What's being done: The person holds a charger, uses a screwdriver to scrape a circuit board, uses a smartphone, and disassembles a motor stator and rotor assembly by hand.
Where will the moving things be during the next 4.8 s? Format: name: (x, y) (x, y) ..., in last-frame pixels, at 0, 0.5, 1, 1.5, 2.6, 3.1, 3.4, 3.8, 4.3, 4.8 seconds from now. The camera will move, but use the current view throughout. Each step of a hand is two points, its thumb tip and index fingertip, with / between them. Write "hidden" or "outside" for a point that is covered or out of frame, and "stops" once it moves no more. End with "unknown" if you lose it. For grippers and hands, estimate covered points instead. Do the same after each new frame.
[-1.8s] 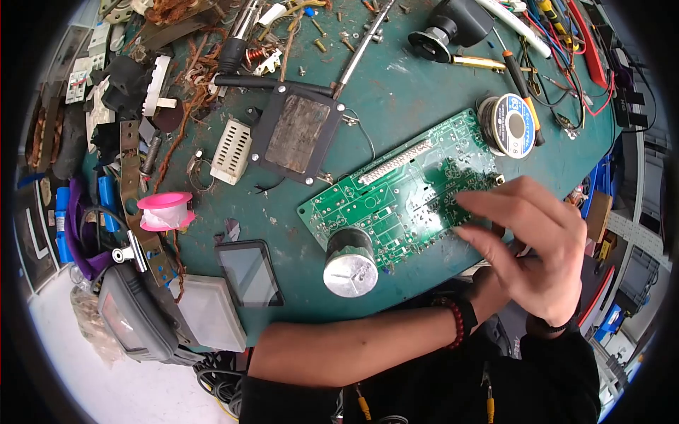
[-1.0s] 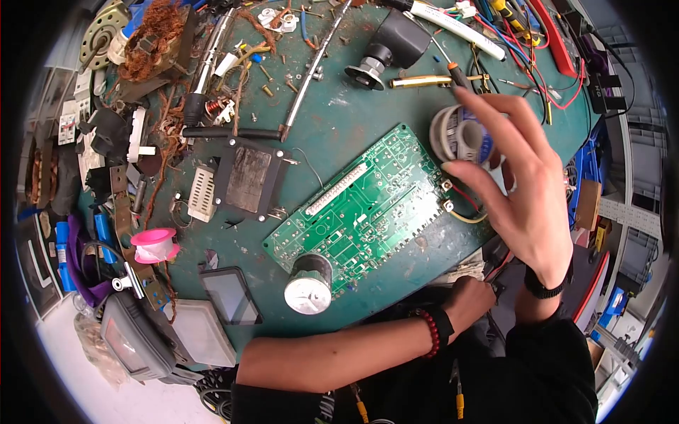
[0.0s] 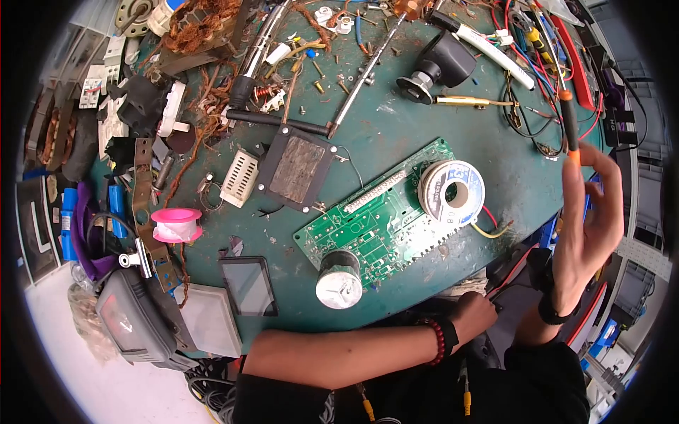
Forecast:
orange and black screwdriver: (569, 117) (501, 271) (491, 256) (489, 249) (547, 210) (524, 222) (518, 220) (527, 218) stops
right hand: (567, 162)/(576, 156) (552, 299)/(553, 257) (542, 311)/(542, 262) (541, 304)/(539, 257) (579, 268)/(581, 236) (573, 256)/(569, 227) (563, 250)/(562, 222) (580, 249)/(572, 220) (582, 246)/(574, 223) (573, 248)/(567, 223)

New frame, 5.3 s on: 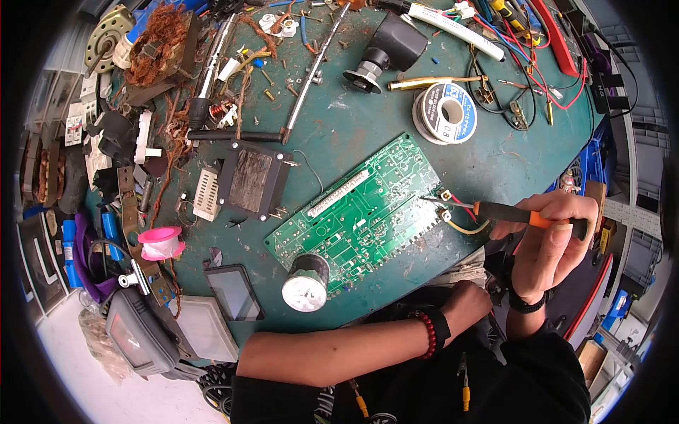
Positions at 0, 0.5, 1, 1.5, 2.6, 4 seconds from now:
orange and black screwdriver: (502, 213) (503, 217) (501, 216) (500, 212) (501, 214) (513, 197)
right hand: (564, 228)/(552, 204) (565, 230)/(553, 208) (558, 234)/(549, 210) (550, 237)/(549, 211) (556, 243)/(546, 214) (560, 222)/(559, 196)

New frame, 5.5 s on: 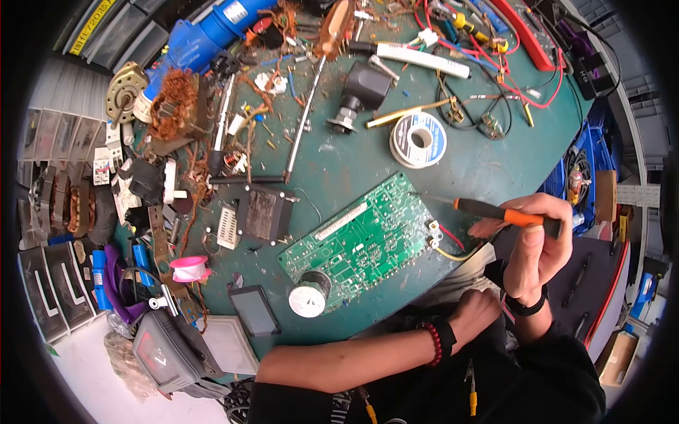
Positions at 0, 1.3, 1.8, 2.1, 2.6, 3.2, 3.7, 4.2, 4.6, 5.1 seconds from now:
orange and black screwdriver: (482, 210) (471, 204) (479, 202) (475, 202) (475, 205) (482, 196) (481, 199) (478, 196) (485, 194) (479, 199)
right hand: (526, 229)/(521, 202) (517, 231)/(511, 207) (524, 227)/(520, 203) (518, 222)/(516, 202) (520, 224)/(519, 202) (534, 210)/(524, 192) (531, 218)/(524, 196) (525, 209)/(519, 191) (534, 207)/(526, 190) (531, 215)/(523, 195)

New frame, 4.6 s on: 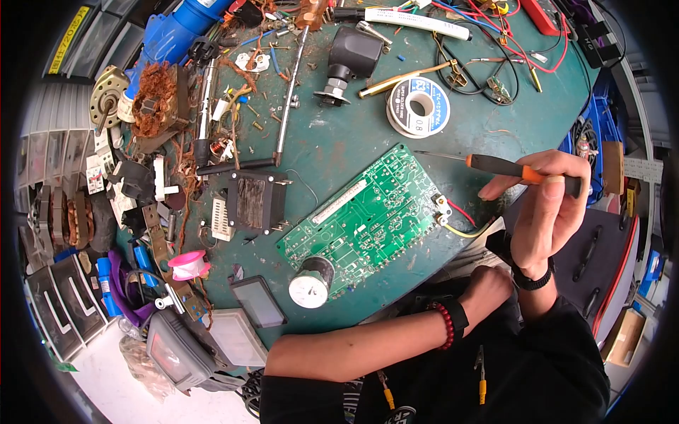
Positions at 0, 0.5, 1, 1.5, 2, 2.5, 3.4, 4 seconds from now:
orange and black screwdriver: (496, 165) (490, 171) (481, 172) (501, 164) (497, 173) (460, 178) (483, 183) (468, 270)
left hand: (498, 282)/(500, 280) (497, 283)/(497, 282) (501, 279)/(497, 285) (499, 283)/(496, 287) (497, 284)/(494, 288) (496, 283)/(498, 279) (489, 288)/(493, 282) (516, 265)/(512, 265)
right hand: (552, 182)/(542, 162) (550, 191)/(539, 167) (538, 186)/(527, 163) (558, 183)/(548, 161) (560, 192)/(546, 168) (523, 215)/(510, 175) (521, 223)/(505, 203) (512, 283)/(519, 256)

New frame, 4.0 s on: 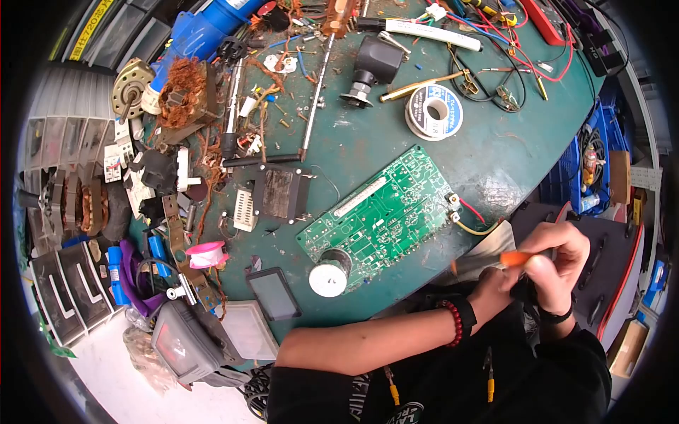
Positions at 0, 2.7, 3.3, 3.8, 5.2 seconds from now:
orange and black screwdriver: (478, 262) (449, 271) (523, 302) (484, 251) (514, 287)
left hand: (523, 268)/(519, 269) (470, 277)/(475, 270) (488, 263)/(484, 276) (516, 273)/(507, 270) (518, 278)/(513, 277)
right hand: (520, 273)/(526, 250) (496, 297)/(496, 277) (496, 319)/(522, 294) (474, 294)/(499, 291) (493, 298)/(506, 303)

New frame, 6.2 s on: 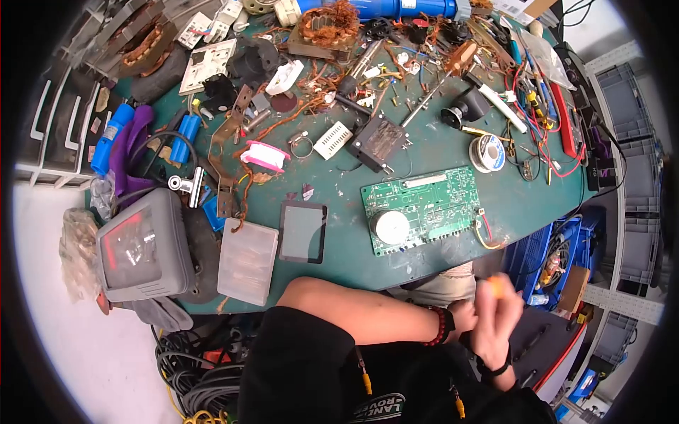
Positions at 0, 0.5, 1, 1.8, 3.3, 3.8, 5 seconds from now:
orange and black screwdriver: (495, 279) (540, 300) (555, 292) (458, 262) (480, 273) (530, 284) (475, 249)
left hand: (476, 315)/(478, 317) (462, 327)/(468, 320) (465, 326)/(465, 322) (483, 315)/(483, 311) (466, 310)/(464, 303) (472, 314)/(470, 308) (480, 323)/(480, 320)
right hand: (484, 290)/(484, 290) (502, 296)/(499, 297) (517, 308)/(508, 302) (461, 293)/(467, 301) (481, 298)/(481, 276) (501, 308)/(494, 300) (496, 284)/(498, 286)

